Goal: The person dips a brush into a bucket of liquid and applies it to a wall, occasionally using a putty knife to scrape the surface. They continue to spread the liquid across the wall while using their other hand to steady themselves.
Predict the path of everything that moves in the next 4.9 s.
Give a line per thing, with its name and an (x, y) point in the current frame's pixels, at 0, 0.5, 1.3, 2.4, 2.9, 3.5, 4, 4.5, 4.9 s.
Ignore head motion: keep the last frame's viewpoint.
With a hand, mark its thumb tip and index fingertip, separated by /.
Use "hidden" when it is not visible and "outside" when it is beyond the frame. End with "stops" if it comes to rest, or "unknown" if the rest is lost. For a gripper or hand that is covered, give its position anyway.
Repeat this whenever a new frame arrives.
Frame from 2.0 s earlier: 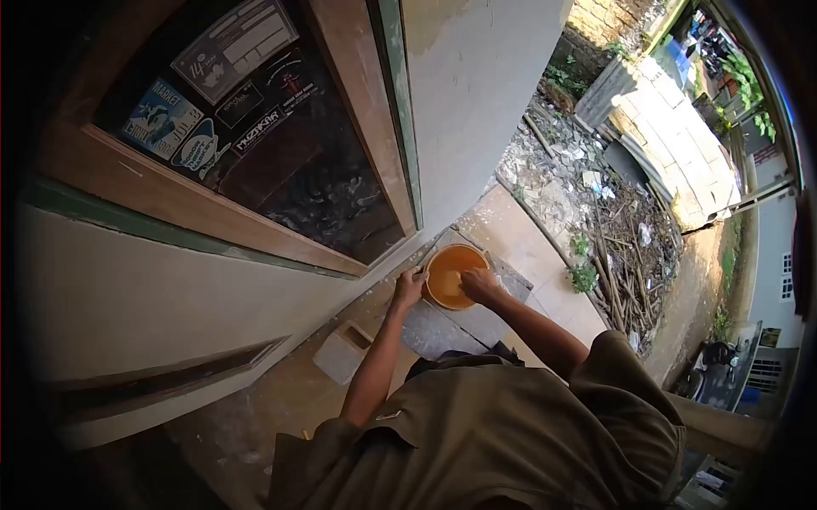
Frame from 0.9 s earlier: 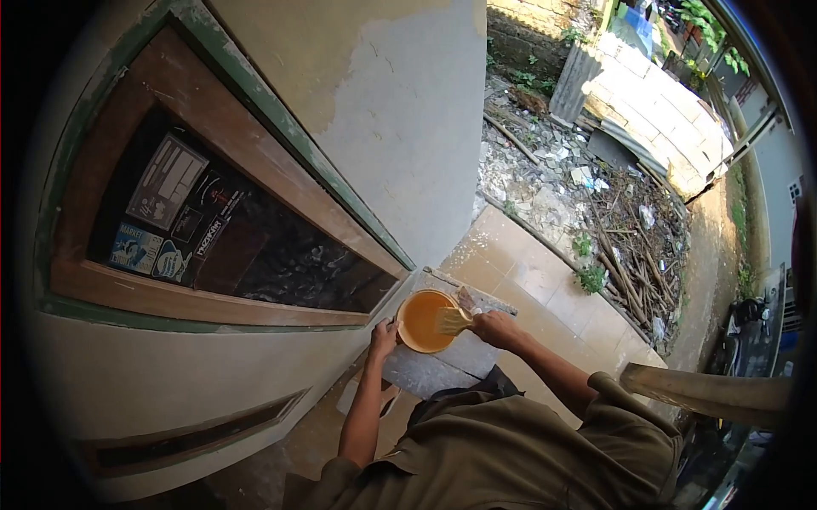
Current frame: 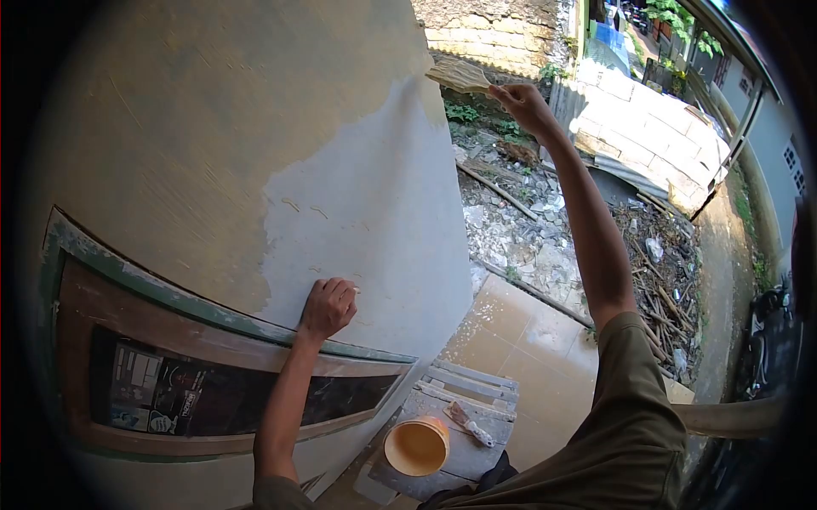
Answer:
wide paint brush: (470, 80) (451, 82) (454, 105) (458, 110) (468, 126) (448, 280) (408, 447) (401, 459) (395, 467)
left hand: (348, 299)/(351, 291) (351, 300)/(354, 291) (351, 299)/(353, 291) (351, 300)/(353, 291) (351, 299)/(353, 292) (384, 367)/(381, 359) (419, 474)/(431, 469) (407, 480)/(418, 473) (416, 487)/(425, 485)
right hand: (489, 89)/(493, 101) (473, 92)/(479, 109) (474, 117)/(472, 128) (477, 122)/(483, 140) (485, 140)/(491, 156) (469, 289)/(473, 307) (431, 453)/(433, 445) (430, 465)/(418, 474) (427, 475)/(414, 479)

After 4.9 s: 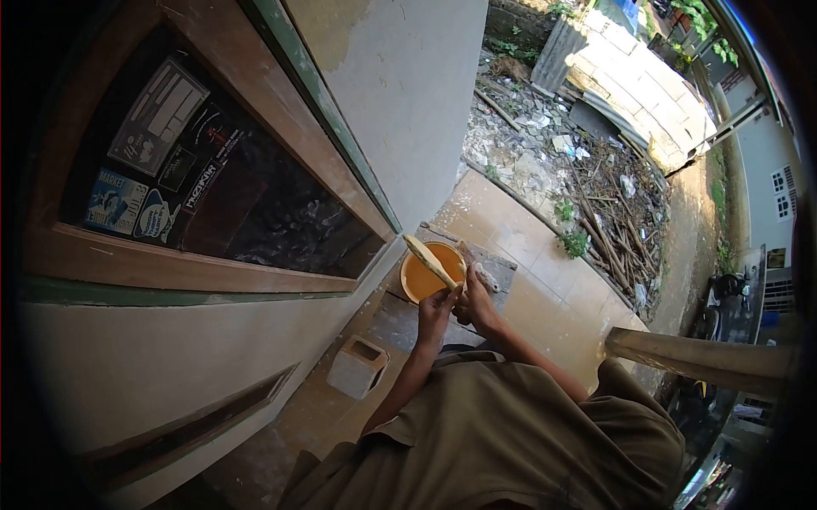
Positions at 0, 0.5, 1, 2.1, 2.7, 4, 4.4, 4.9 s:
wide paint brush: (434, 265) (421, 282) (432, 287) (433, 282) (432, 295) (433, 296) (436, 273) (437, 270)
putty knife: (481, 270) (481, 270) (472, 261) (485, 296) (452, 310) (449, 309) (470, 312) (468, 324)
left hand: (457, 290)/(463, 292) (437, 308)/(435, 312) (440, 315)/(446, 316) (434, 306)/(447, 301) (429, 312)/(441, 312) (435, 317)/(445, 328) (444, 311)/(447, 324) (443, 316)/(445, 327)
right hand: (473, 265)/(453, 282) (484, 270)/(496, 267) (478, 280)/(485, 264) (500, 315)/(509, 325) (461, 320)/(475, 328) (458, 318)/(474, 324) (483, 328)/(495, 337) (481, 338)/(493, 347)

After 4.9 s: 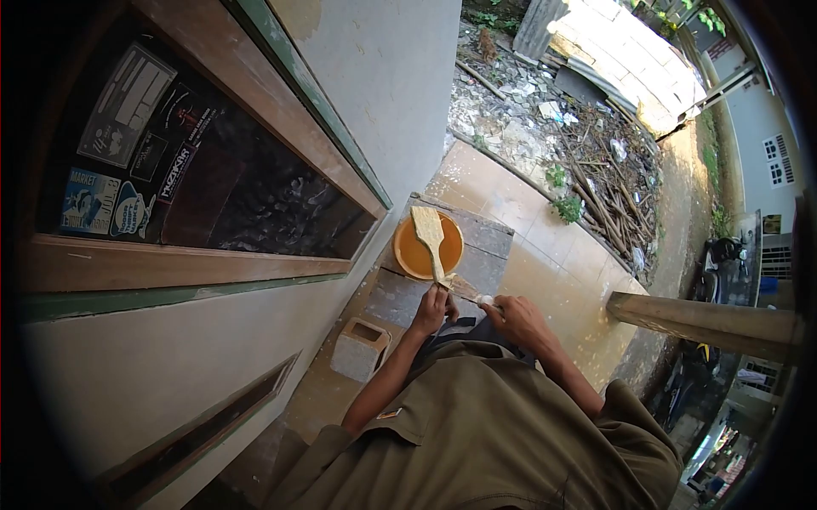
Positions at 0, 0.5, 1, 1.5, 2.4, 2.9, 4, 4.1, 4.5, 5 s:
wide paint brush: (431, 238) (421, 239) (423, 235) (426, 238) (428, 253) (433, 259) (417, 258) (417, 258) (423, 258) (425, 242)
putty knife: (470, 292) (447, 269) (451, 276) (448, 260) (461, 249) (448, 272) (446, 256) (450, 269) (459, 288) (460, 263)
left hand: (443, 287)/(446, 299) (441, 283)/(446, 297) (437, 281)/(441, 294) (444, 284)/(444, 300) (431, 294)/(433, 307) (439, 300)/(436, 305) (424, 281)/(432, 282) (426, 284)/(433, 287) (436, 290)/(439, 295) (431, 275)/(431, 278)
right hand: (486, 306)/(498, 315) (464, 287)/(476, 299) (465, 287)/(480, 300) (459, 272)/(471, 286) (472, 262)/(469, 280) (432, 288)/(445, 290) (455, 279)/(465, 272) (467, 285)/(477, 294) (475, 297)/(484, 316) (477, 280)/(488, 297)

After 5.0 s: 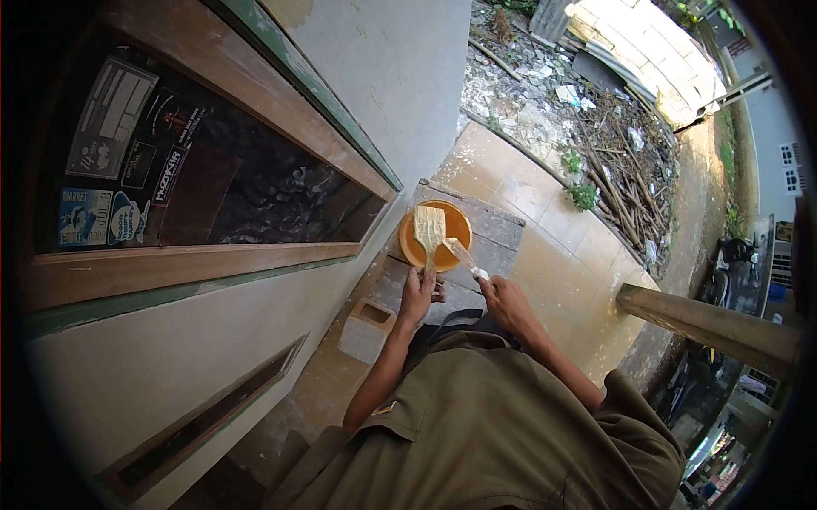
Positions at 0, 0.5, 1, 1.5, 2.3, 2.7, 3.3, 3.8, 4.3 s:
wide paint brush: (430, 236) (432, 239) (431, 235) (423, 232) (436, 241) (438, 259) (438, 260) (427, 243) (432, 249)
putty knife: (466, 260) (454, 279) (449, 254) (444, 267) (458, 248) (460, 243) (455, 241) (452, 264) (457, 252)
left hand: (435, 271)/(436, 273) (434, 276)/(430, 281) (440, 274)/(431, 273) (429, 274)/(422, 273) (434, 280)/(427, 285) (427, 296)/(418, 295) (425, 299)/(412, 292) (424, 281)/(420, 287) (428, 289)/(422, 293)
right hand: (483, 279)/(493, 297) (472, 300)/(481, 304) (461, 272)/(470, 284) (460, 286)/(471, 297) (471, 266)/(477, 278) (472, 254)/(474, 269) (469, 252)/(472, 270) (464, 283)/(472, 297) (472, 265)/(482, 288)

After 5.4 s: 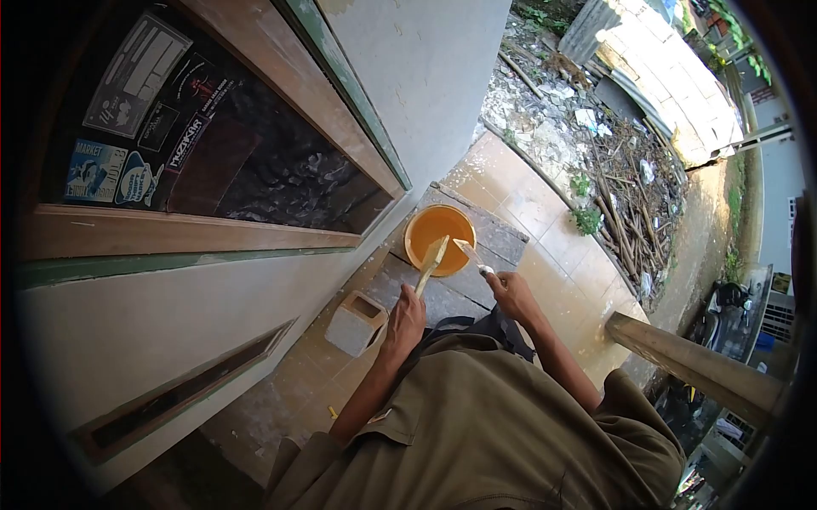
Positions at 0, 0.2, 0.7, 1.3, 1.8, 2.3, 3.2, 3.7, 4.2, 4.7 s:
wide paint brush: (433, 260) (434, 262) (434, 259) (420, 245) (434, 252) (440, 256) (438, 253) (440, 260) stops
putty knife: (474, 258) (468, 263) (459, 294) (448, 278) (467, 273) (457, 274) (479, 269) (476, 250) (464, 252) (461, 249)
left hand: (422, 298)/(410, 292) (423, 299)/(410, 293) (437, 294)/(435, 299) (439, 284)/(436, 292) (443, 291)/(432, 295) (443, 299)/(428, 297) (429, 296)/(416, 295) (435, 307)/(421, 302) (433, 314)/(422, 309) (430, 312)/(419, 306)
right hand: (489, 274)/(496, 291) (484, 279)/(492, 296) (478, 307)/(485, 317) (469, 294)/(470, 308) (478, 296)/(483, 305) (469, 293)/(479, 300) (500, 286)/(508, 286) (489, 270)/(499, 280) (475, 259)/(481, 279) (468, 256)/(481, 279)

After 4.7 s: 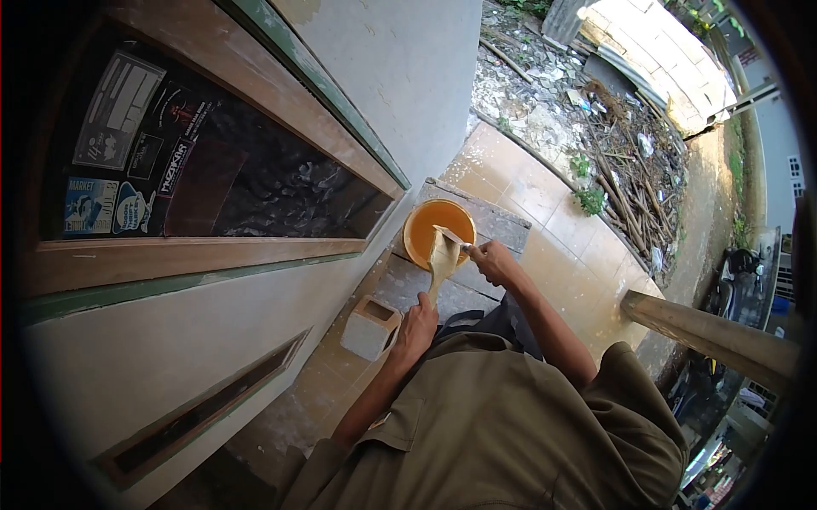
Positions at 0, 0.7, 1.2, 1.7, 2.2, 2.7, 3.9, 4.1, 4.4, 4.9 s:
wide paint brush: (442, 260) (418, 246) (432, 251) (434, 246) (445, 251) (439, 257) (436, 257) (434, 254) (429, 256) (441, 256)
putty knife: (460, 242) (451, 269) (456, 252) (460, 255) (465, 243) (464, 248) (463, 245) (454, 255) (460, 248) (477, 253)
left hand: (436, 309)/(424, 304) (429, 289)/(416, 290) (444, 295)/(430, 296) (444, 295)/(430, 294) (446, 296)/(434, 293) (437, 305)/(425, 302) (431, 305)/(420, 300) stops
right hand: (468, 248)/(484, 271) (467, 288)/(477, 300) (468, 272)/(478, 280) (472, 276)/(483, 289) (476, 261)/(486, 269) (478, 258)/(496, 275) (475, 259)/(486, 271) (469, 270)/(480, 283) (479, 269)/(488, 268) (497, 271)/(508, 271)

